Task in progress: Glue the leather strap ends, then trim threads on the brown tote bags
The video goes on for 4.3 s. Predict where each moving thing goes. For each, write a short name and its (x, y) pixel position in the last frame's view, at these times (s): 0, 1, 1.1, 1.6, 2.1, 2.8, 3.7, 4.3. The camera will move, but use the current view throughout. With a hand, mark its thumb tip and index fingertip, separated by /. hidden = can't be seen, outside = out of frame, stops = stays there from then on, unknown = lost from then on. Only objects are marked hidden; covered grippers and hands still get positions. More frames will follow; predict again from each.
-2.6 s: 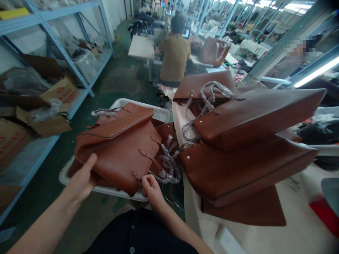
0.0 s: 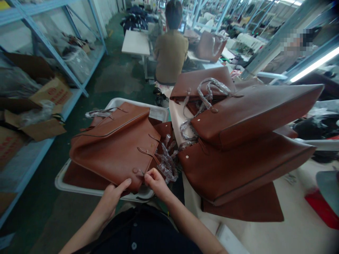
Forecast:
small metal thread snips: (142, 175) (132, 184) (131, 185) (124, 189) (128, 194) (127, 200) (129, 199) (127, 195)
brown leather tote bag: (117, 148) (117, 150) (118, 152) (124, 151) (127, 152) stops
left hand: (132, 181)/(132, 176) (117, 192)/(117, 188) (120, 188)/(121, 186) (118, 187)/(117, 188) (118, 195)/(119, 189) (119, 197)/(118, 195) (123, 197)/(122, 192) (122, 192)/(121, 192)
right hand: (144, 175)/(147, 178) (128, 191)/(132, 189) (126, 192)/(131, 189) (121, 194)/(125, 192) (128, 199)/(130, 196) (127, 205)/(129, 201) (129, 203)/(131, 199) (127, 200)/(129, 195)

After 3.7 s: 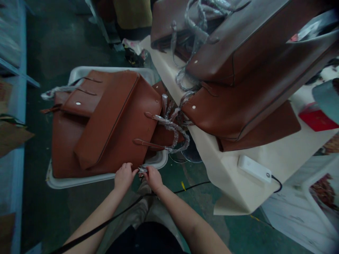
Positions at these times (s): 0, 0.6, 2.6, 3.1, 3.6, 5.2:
small metal thread snips: (142, 170) (139, 167) (151, 119) (162, 77) (163, 109) (156, 117)
brown leather tote bag: (119, 126) (118, 125) hidden (118, 116) (123, 113) hidden
right hand: (145, 173)/(145, 169) (141, 171)/(141, 167) (154, 121)/(155, 120) (163, 82)/(164, 82) (164, 112)/(164, 111) (158, 120)/(159, 121)

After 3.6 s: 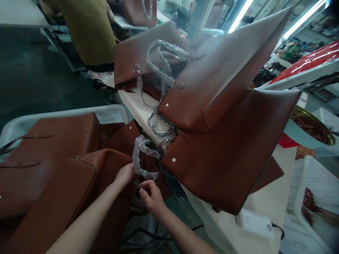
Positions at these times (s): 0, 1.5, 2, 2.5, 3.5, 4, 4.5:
small metal thread snips: (138, 185) (125, 232) outside hidden outside outside (55, 158)
brown leather tote bag: (79, 205) hidden hidden outside (74, 216) (62, 235) (64, 211)
right hand: (141, 191)/(141, 186) (127, 241)/(131, 232) unknown

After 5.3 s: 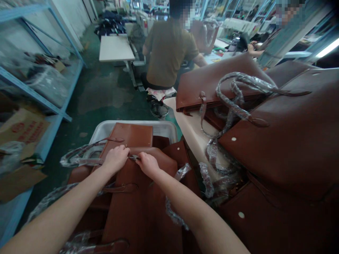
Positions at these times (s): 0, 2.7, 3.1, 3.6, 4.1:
small metal thread snips: (134, 158) hidden outside outside outside
brown leather tote bag: (291, 134) hidden (144, 233) (150, 216) (150, 221)

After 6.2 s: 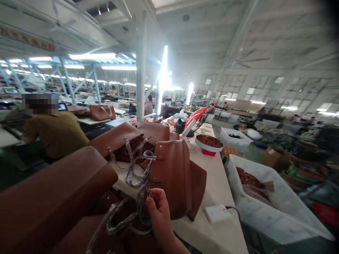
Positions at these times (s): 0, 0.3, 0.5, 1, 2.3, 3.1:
small metal thread snips: (149, 193) outside outside outside outside outside
right hand: (148, 198)/(148, 195) outside outside outside outside outside

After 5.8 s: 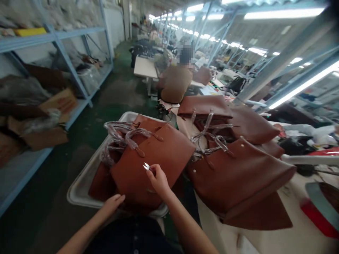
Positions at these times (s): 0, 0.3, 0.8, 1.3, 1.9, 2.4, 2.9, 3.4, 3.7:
small metal thread snips: (147, 167) (138, 168) (126, 168) (153, 139) (171, 126) (178, 124) (249, 147) (217, 169) (137, 178)
brown leather tote bag: hidden (155, 164) (156, 161) (154, 159) (168, 139) (169, 140) (161, 147) (152, 155) (146, 161)
right hand: (150, 171)/(151, 170) (140, 172)/(142, 170) (128, 170)/(130, 167) (155, 143)/(157, 142) (171, 128)/(173, 127) (180, 127)/(180, 127) (250, 150)/(247, 149) (214, 177)/(215, 173) (139, 183)/(140, 181)

